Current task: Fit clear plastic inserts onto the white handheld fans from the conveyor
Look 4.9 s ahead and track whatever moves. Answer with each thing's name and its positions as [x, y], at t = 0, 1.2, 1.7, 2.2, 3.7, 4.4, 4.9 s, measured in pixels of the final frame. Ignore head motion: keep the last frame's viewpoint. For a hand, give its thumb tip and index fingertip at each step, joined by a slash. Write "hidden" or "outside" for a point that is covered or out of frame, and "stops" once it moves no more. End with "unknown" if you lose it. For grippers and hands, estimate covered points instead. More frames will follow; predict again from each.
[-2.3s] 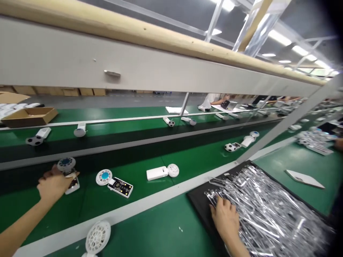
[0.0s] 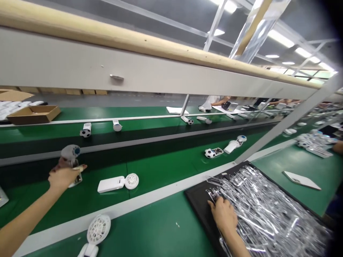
white handheld fan: [72, 163] [40, 171] [40, 171] [40, 171] [40, 171] hidden hidden
white handheld fan: [118, 183] [111, 198] [112, 177] [75, 174] [75, 174] hidden hidden
white handheld fan: [95, 236] [95, 236] [95, 236] [94, 247] [104, 227] [142, 235] [121, 185]
clear plastic insert: [214, 196] [117, 215] [121, 188] [84, 179] [84, 179] hidden hidden
clear plastic insert: hidden hidden hidden [220, 228] [116, 248] [160, 238] [129, 197]
left hand: [96, 164]/[83, 158] [122, 194]/[127, 185] [117, 174]/[117, 174] [110, 238]/[106, 219] [113, 222]/[127, 212] [156, 227]/[150, 212] [131, 181]/[125, 181]
right hand: [212, 198]/[213, 200] [125, 213]/[129, 192] [150, 187]/[146, 193] [225, 229]/[227, 235] [112, 256]/[127, 217] [178, 216]/[166, 233] [209, 236]/[210, 235]

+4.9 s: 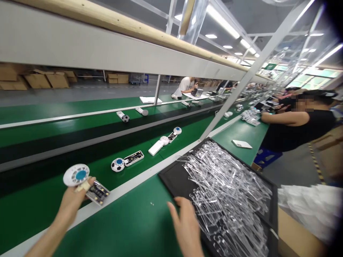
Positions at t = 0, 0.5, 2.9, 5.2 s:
white handheld fan: [86, 183] [28, 197] [28, 197] hidden
white soccer-pattern handheld fan: [128, 161] [115, 163] [53, 182] [53, 182]
white handheld fan: [158, 146] [158, 146] [113, 165] [9, 196]
white soccer-pattern handheld fan: [174, 134] [174, 134] [174, 134] [113, 170]
left hand: [96, 177]/[92, 178] [114, 163]/[110, 166] [120, 153]/[121, 145] [124, 154]/[118, 151]
right hand: [171, 204]/[174, 203] [176, 198]/[173, 192] [138, 186]/[140, 175] [130, 185]/[134, 170]

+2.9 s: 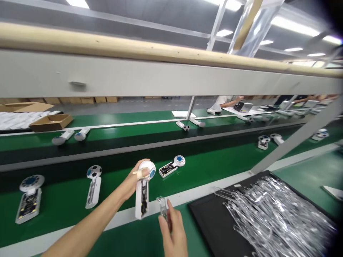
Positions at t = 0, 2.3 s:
white handheld fan: [144, 187] [67, 188]
white soccer-pattern handheld fan: [173, 166] [141, 188]
left hand: [150, 170]/[151, 161] [154, 172]/[147, 167]
right hand: [164, 218]/[167, 203] [155, 213]/[162, 195]

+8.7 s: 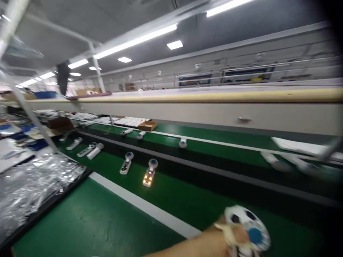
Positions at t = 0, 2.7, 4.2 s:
white soccer-pattern handheld fan: hidden [180, 179] [137, 162]
white soccer-pattern handheld fan: hidden [263, 218] [197, 237]

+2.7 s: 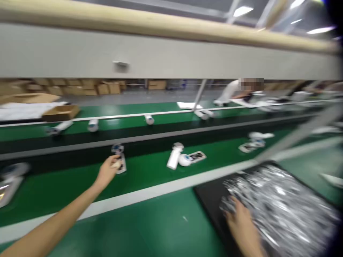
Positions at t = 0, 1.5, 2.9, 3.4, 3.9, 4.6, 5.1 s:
white soccer-pattern handheld fan: [119, 158] [42, 170] [42, 170] [42, 170] [42, 170] [42, 170] hidden
white soccer-pattern handheld fan: [175, 156] [126, 207] hidden [101, 161] [90, 168] stops
white handheld fan: [192, 158] [192, 158] [192, 158] [192, 158] [131, 171] [137, 187] [141, 208]
clear plastic insert: hidden hidden hidden hidden [169, 206] [148, 190] [155, 210]
left hand: [125, 161]/[123, 157] [118, 180]/[133, 179] unknown

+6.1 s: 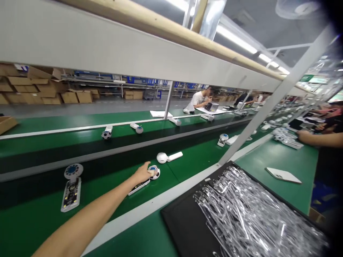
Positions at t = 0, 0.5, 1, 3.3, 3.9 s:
white soccer-pattern handheld fan: [146, 179] [132, 191] outside [37, 208] [37, 208]
white handheld fan: [169, 157] [169, 157] [169, 157] [101, 191] outside
clear plastic insert: hidden hidden hidden [125, 233] outside
left hand: [154, 173]/[149, 163] [147, 179]/[141, 167] [52, 240]/[64, 222] [102, 185]/[103, 167] outside/[58, 219]

